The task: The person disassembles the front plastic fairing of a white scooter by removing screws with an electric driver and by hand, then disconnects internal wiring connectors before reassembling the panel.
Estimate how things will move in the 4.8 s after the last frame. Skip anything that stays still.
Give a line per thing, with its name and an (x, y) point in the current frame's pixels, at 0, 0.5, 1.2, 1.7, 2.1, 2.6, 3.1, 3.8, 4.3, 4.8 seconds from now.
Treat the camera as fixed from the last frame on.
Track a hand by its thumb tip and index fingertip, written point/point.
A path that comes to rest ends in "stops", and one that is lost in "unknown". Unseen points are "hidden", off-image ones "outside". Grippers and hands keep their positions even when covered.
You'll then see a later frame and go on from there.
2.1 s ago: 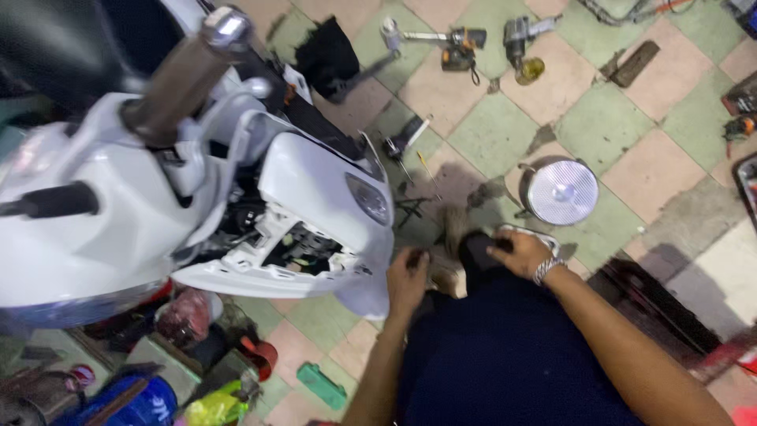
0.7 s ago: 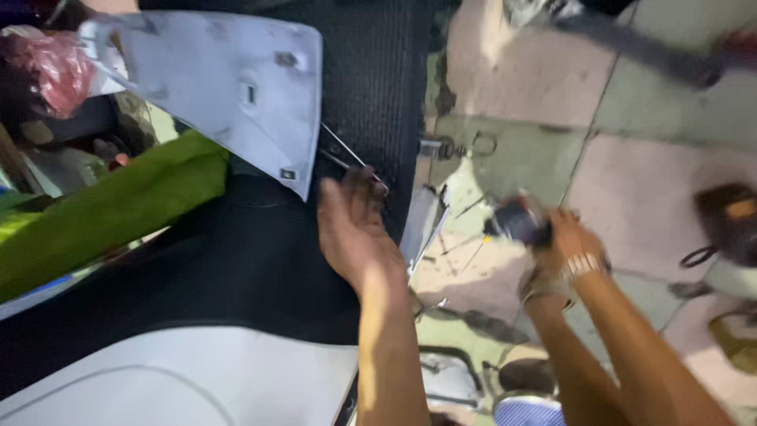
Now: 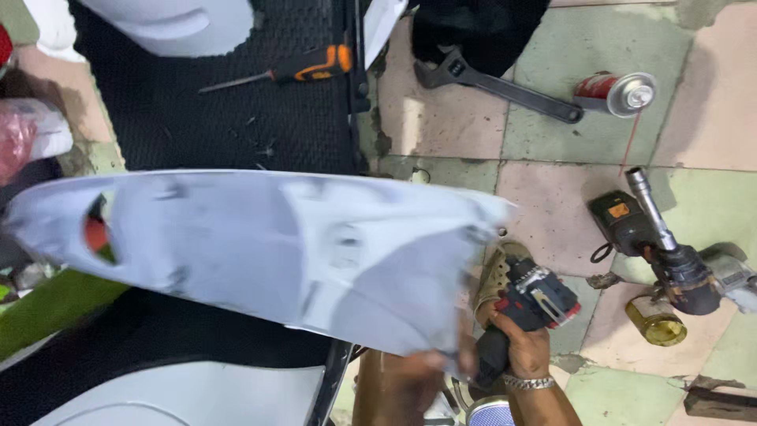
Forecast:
black and red cordless driver: (530, 308) (538, 304) (526, 288) (506, 306) (513, 305) outside outside outside outside outside
white tapered cover panel with emblem: (284, 251) (466, 37) (484, 30) (484, 30) (484, 30) (484, 30) (484, 30) (484, 30) (484, 30) hidden
small dark screw: hidden hidden hidden hidden (251, 146) hidden hidden outside outside hidden
left hand: (430, 346)/(445, 306) (487, 91)/(431, 73) (245, 183)/(218, 193) (246, 164)/(241, 168) (255, 146)/(244, 142) (398, 338)/(401, 321) outside outside outside unknown
right hand: (498, 315)/(506, 300) (504, 316)/(508, 309) (491, 308)/(496, 291) (467, 317)/(476, 292) (480, 310)/(489, 290) outside/(565, 420) outside outside outside outside

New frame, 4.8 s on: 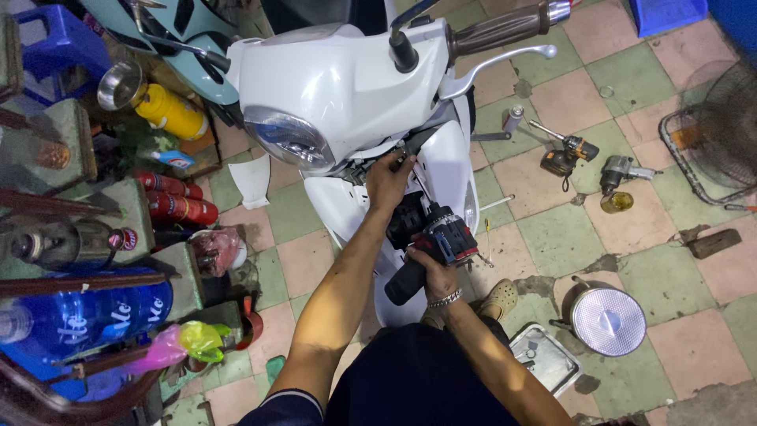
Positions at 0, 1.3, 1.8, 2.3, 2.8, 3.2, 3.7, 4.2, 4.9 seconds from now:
black and red cordless driver: (441, 245) (437, 236) (457, 254) (432, 291) (433, 293) (437, 286) (405, 260) (397, 259) (393, 253)
small dark screw: hidden hidden hidden (364, 205) (363, 206) (363, 207) (371, 177) stops
left hand: (414, 158)/(406, 155) (415, 157)/(412, 168) (396, 189)/(399, 185) (354, 206)/(365, 203) (355, 197)/(366, 201) (353, 199)/(365, 199) (372, 173)/(367, 169) (370, 170)/(369, 173) (372, 170)/(371, 185)
right hand: (411, 251)/(415, 239) (408, 242)/(414, 233) (428, 264)/(434, 254) (411, 303)/(417, 293) (411, 305)/(413, 292) (411, 304)/(414, 288) (380, 271)/(384, 258) (372, 266)/(376, 255) (369, 260)/(373, 250)

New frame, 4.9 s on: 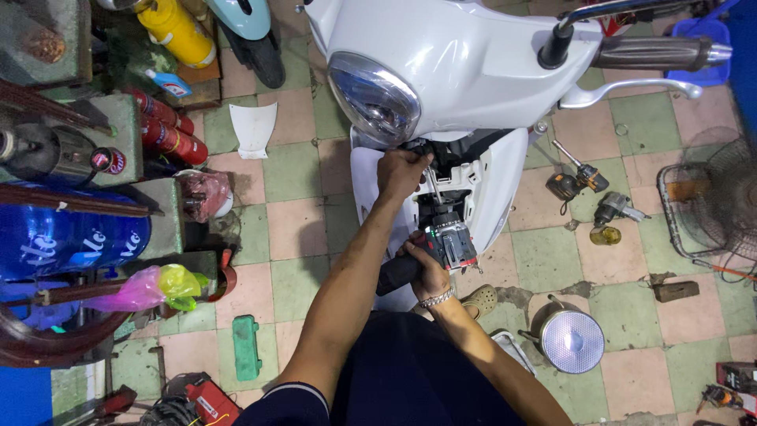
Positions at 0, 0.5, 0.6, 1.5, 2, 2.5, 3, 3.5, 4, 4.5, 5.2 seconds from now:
black and red cordless driver: (442, 246) (443, 247) (441, 247) (548, 301) (552, 270) (556, 246) (557, 256) stops
white scooter front fairing: (440, 201) (440, 201) (440, 201) (440, 201) (440, 201) (440, 201) (445, 210) (450, 211) (454, 206) (460, 193) (471, 190)
left hand: (433, 155)/(426, 170) (432, 156)/(426, 171) (431, 156)/(425, 170) (511, 294)/(506, 292) (534, 280)/(529, 282) (505, 315)/(498, 318) (436, 279)/(438, 286) (350, 209)/(358, 209) (337, 180)/(336, 174) (348, 175)/(339, 170) (343, 164)/(333, 162)
right hand: (409, 246)/(414, 237) (413, 245)/(414, 236) (411, 246)/(410, 235) (544, 322)/(560, 316) (543, 282)/(544, 270) (551, 268)/(551, 256) (486, 232)/(470, 244) (486, 229)/(468, 232) (490, 217)/(470, 217) (495, 187)/(487, 186) (507, 115)/(506, 99)

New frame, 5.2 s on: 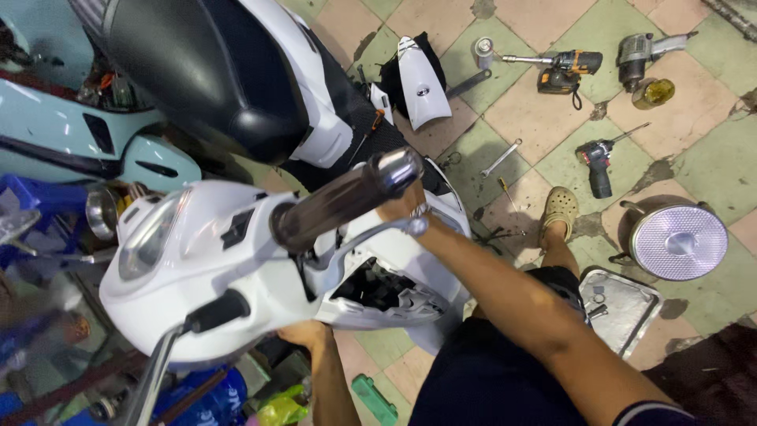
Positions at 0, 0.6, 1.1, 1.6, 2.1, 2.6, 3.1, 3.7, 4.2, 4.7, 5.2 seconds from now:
white scooter front fairing: (388, 272) (376, 281) (373, 295) (363, 306) (362, 302) (367, 305) (336, 345) (336, 319) (365, 293) (369, 291) (376, 292)
left hand: (285, 303)/(282, 298) (262, 295)/(261, 291) (253, 294)/(253, 292) (251, 302)/(243, 305) (410, 250)/(387, 251) (410, 246)/(396, 248) (311, 324)/(302, 323) (270, 289)/(256, 288) (255, 286)/(275, 272) (261, 294)/(257, 287) (261, 307)/(267, 298)
right hand: (373, 175)/(362, 157) (367, 162)/(360, 151) (377, 144)/(375, 139) (370, 130)/(372, 122) (368, 137)/(373, 130) (367, 174)/(369, 152) (361, 235)/(350, 193) (389, 171)/(392, 151) (388, 116)/(389, 107) (379, 122)/(382, 107) (389, 121)/(395, 99)

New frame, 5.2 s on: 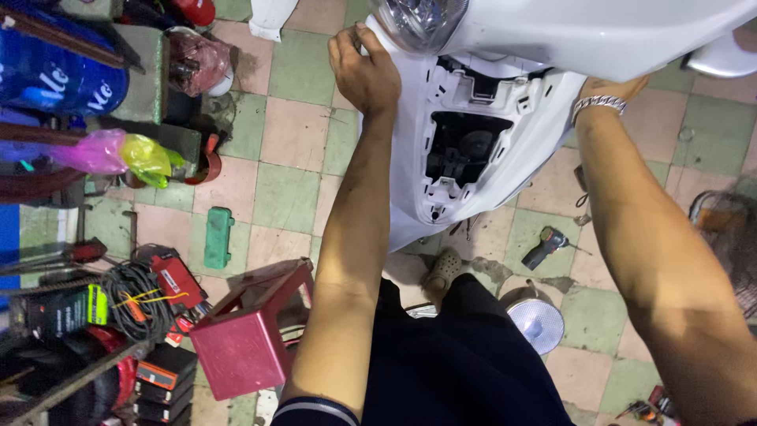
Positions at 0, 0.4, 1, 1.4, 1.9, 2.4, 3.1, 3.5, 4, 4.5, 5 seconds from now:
white scooter front fairing: (464, 142) (444, 112) (392, 81) (394, 71) (399, 85) (409, 101) (437, 141) (427, 122) (406, 101) (401, 84) (390, 69)
left hand: (360, 28)/(360, 31) (358, 30)/(361, 29) (346, 51)/(353, 3) (359, 45)/(365, 15) (363, 91)/(349, 52) (335, 147)/(342, 151) (369, 132)/(385, 161) (366, 125)/(373, 130) (347, 107)/(376, 82) (354, 70)/(357, 43) (362, 6)/outside
right hand: (592, 42)/(607, 35) (465, 121)/(515, 110) (416, 122)/(482, 117) (401, 107)/(467, 102) (406, 111)/(469, 107) (400, 96)/(464, 99) (400, 138)/(469, 116) (391, 126)/(466, 112) (393, 125)/(468, 116) (386, 127)/(467, 119) (386, 127)/(454, 111)

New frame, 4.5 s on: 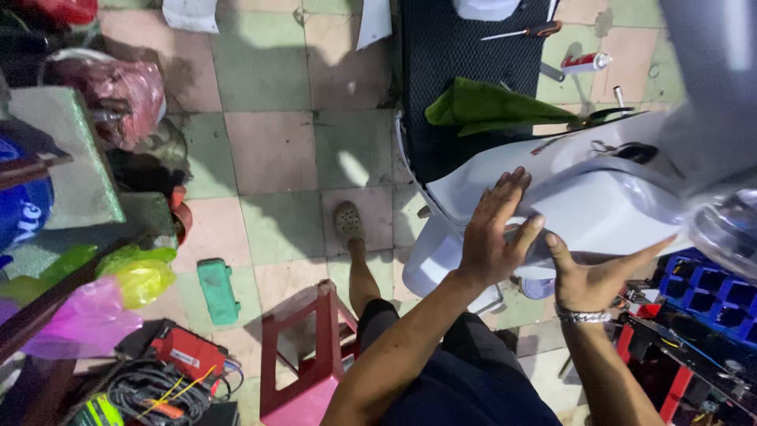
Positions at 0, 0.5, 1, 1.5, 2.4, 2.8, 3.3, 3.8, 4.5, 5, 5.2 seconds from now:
white scooter front fairing: (597, 219) (583, 225) (580, 235) (571, 252) (542, 181) (523, 166) (516, 164) (502, 152) (555, 208) stops
left hand: (548, 220)/(530, 171) (640, 198)/(617, 154) (651, 189)/(594, 165) (635, 194)/(594, 172) (563, 143)/(563, 133) (550, 128)/(553, 120) (547, 137)/(551, 126) (552, 170)/(545, 138) (574, 292)/(575, 286) (582, 191)/(578, 187) (573, 184)/(569, 181)
right hand: (545, 244)/(669, 244) (550, 246)/(643, 228) (549, 246)/(589, 225) (549, 260)/(571, 245) (707, 246)/(726, 230) unknown

